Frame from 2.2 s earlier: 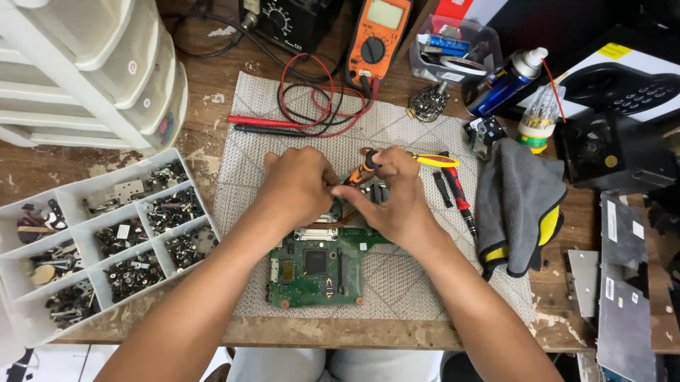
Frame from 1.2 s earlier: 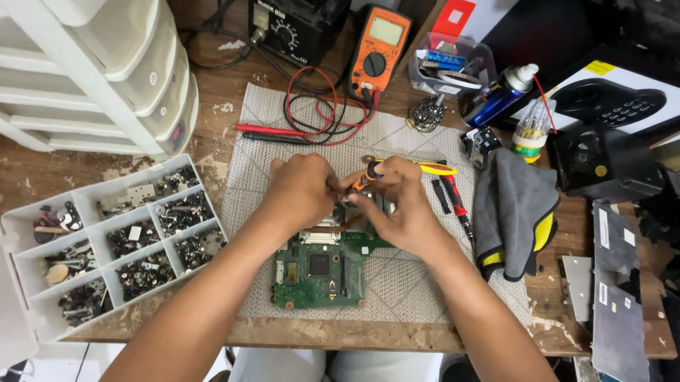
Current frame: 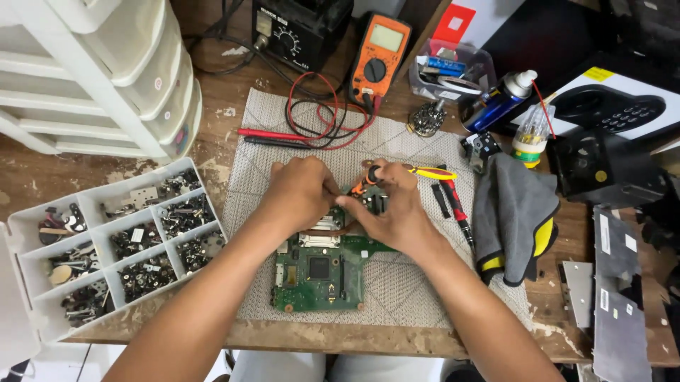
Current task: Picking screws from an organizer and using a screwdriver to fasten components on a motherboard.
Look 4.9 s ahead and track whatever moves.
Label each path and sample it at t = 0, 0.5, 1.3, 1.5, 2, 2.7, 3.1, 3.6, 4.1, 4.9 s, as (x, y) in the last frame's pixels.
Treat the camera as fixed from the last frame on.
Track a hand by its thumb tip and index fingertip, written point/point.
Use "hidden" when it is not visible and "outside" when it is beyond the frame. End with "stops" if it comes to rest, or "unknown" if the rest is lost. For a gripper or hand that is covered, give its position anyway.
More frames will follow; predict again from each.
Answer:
orange and black precision screwdriver: (361, 187) (362, 184) (357, 185) (358, 184) (363, 187) (387, 183) (385, 186) (379, 186) (372, 184) (358, 189)
right hand: (345, 200)/(379, 175) (344, 200)/(378, 169) (344, 195)/(377, 168) (337, 200)/(373, 166) (344, 197)/(382, 169) (375, 196)/(419, 158) (371, 202)/(413, 165) (361, 199)/(403, 166) (357, 197)/(397, 165) (344, 199)/(373, 171)

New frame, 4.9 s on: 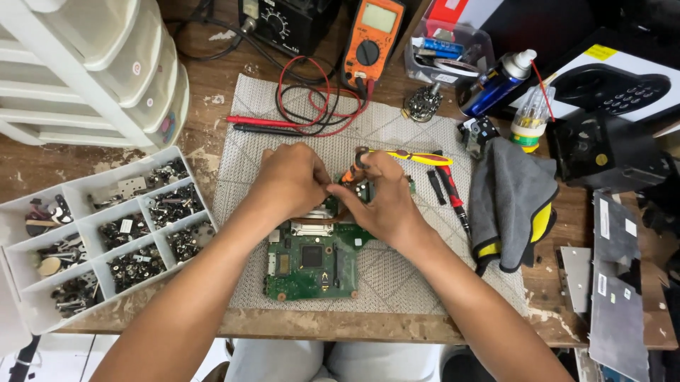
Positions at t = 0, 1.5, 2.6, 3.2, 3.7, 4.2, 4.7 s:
orange and black precision screwdriver: (351, 175) (396, 204) (387, 217) (383, 190) (353, 186) (344, 181) (333, 153)
left hand: (321, 188)/(330, 187) (363, 226)/(358, 225) (364, 221)/(356, 219) (393, 208)/(387, 194) (370, 147)/(363, 176) (356, 145)/(358, 164) (356, 151)/(362, 145)
right hand: (337, 186)/(365, 156) (380, 220)/(418, 184) (378, 229)/(401, 197) (370, 218)/(422, 163) (429, 328)/(427, 340) (434, 272)/(429, 273) (428, 180)/(429, 172)

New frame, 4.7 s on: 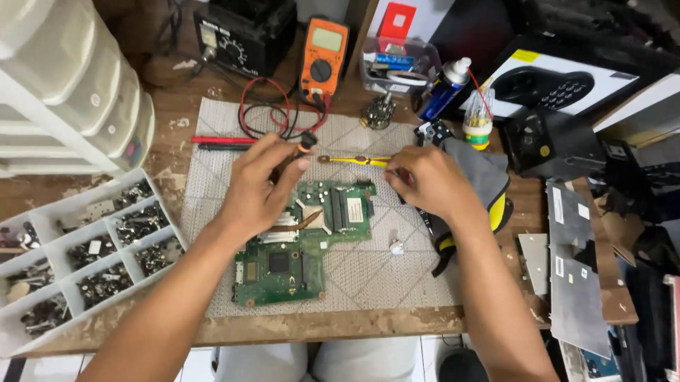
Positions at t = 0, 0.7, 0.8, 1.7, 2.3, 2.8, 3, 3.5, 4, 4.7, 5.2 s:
orange and black precision screwdriver: (287, 161) (299, 167) (301, 165) (303, 164) (299, 173) (294, 160) (288, 169) stops
small flat black bar: (395, 190) (390, 190) (378, 185) (327, 206) (337, 197) (323, 196) (331, 191) (320, 195) (316, 211) (315, 200) (317, 191)
left hand: (308, 158)/(314, 152) (305, 178)/(304, 172) (307, 176)/(305, 169) (311, 170)/(309, 163) (300, 183)/(301, 176) (275, 160)/(290, 157) (271, 172)/(295, 166) (287, 185)/(298, 188) (280, 198)/(287, 198) stops
right hand: (387, 181)/(387, 173) (392, 199)/(386, 194) (381, 197)/(370, 192) (331, 212)/(325, 213) (332, 201)/(327, 202) (313, 199)/(306, 197) (322, 193)/(313, 191) (312, 199)/(302, 196) (302, 215)/(291, 211) (303, 205)/(294, 201) (309, 192)/(299, 190)

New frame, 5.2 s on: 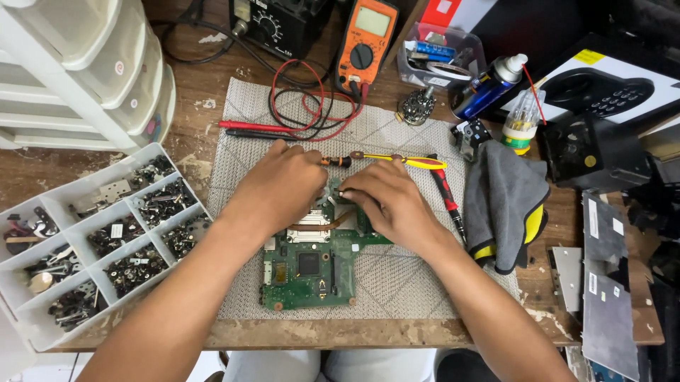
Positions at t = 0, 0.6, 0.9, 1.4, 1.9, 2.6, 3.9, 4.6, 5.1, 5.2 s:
small flat black bar: (357, 193) (373, 191) (374, 204) (362, 225) (365, 224) hidden (346, 205) (352, 200) (365, 206) (366, 207)
left hand: (307, 193)/(312, 195) (325, 202)/(323, 198) (322, 199)/(322, 202) (321, 196)/(323, 201) (319, 195)/(323, 201) (319, 196)/(321, 200) (319, 192)/(321, 201) (318, 191)/(317, 200) (322, 198)/(319, 200) (323, 195)/(322, 199)
right hand: (347, 193)/(338, 190) (362, 191)/(353, 186) (360, 209)/(350, 201) (343, 232)/(343, 233) (348, 230)/(349, 232) (356, 240)/(357, 249) (342, 204)/(332, 201) (347, 198)/(334, 197) (358, 208)/(344, 204) (356, 204)/(339, 203)

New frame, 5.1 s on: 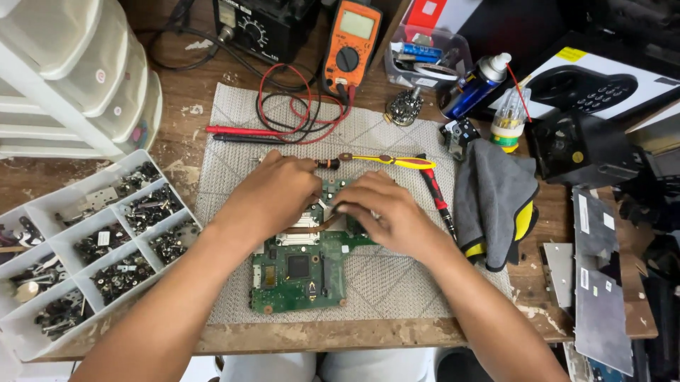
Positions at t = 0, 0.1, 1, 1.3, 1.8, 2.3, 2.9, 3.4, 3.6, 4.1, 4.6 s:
small flat black bar: (352, 207) (353, 208) (359, 213) (361, 215) hidden hidden (359, 213) (363, 224) (365, 221) (349, 201) (344, 194)
left hand: (310, 201)/(308, 203) (311, 198)/(311, 202) (312, 201)/(317, 201) (318, 206)/(324, 206) (314, 208)/(323, 206) (315, 204)/(324, 204) (314, 200)/(322, 200) (312, 194)/(319, 195) (311, 193)/(317, 193) (312, 191)/(315, 189) (299, 178)/(302, 179)
right hand: (345, 209)/(331, 206) (343, 205)/(325, 205) (348, 198)/(335, 199) (353, 219)/(337, 214) (339, 229)/(325, 227) (349, 233)/(339, 232) (350, 214)/(339, 211) (354, 231)/(342, 227) (359, 230)/(346, 225) (336, 204)/(331, 199) (328, 192)/(322, 188)

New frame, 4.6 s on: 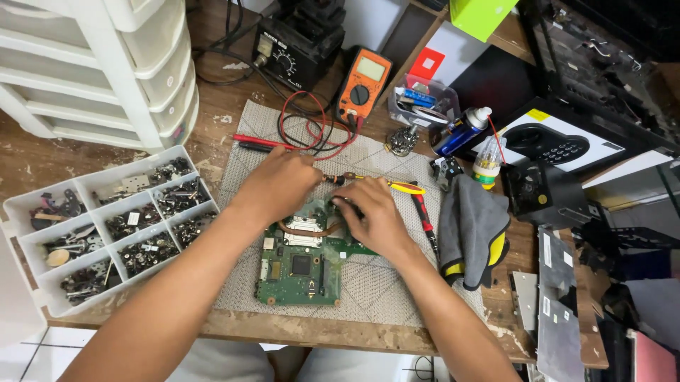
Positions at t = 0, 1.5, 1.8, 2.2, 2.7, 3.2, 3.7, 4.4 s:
small flat black bar: (350, 205) (330, 212) (334, 227) (338, 238) (348, 252) (335, 256) (343, 244) (342, 248)
left hand: (307, 189)/(310, 190) (292, 180)/(294, 179) (299, 180)/(299, 179) (317, 204)/(317, 203) (324, 222)/(325, 218) (296, 257)/(296, 256) (291, 261)/(293, 244) (286, 261)/(289, 226)
right hand: (335, 202)/(332, 197) (323, 214)/(320, 211) (326, 227)/(324, 225) (328, 235)/(326, 232) (336, 246)/(334, 239) (326, 250)/(323, 247) (339, 243)/(338, 237) (337, 247)/(334, 240)

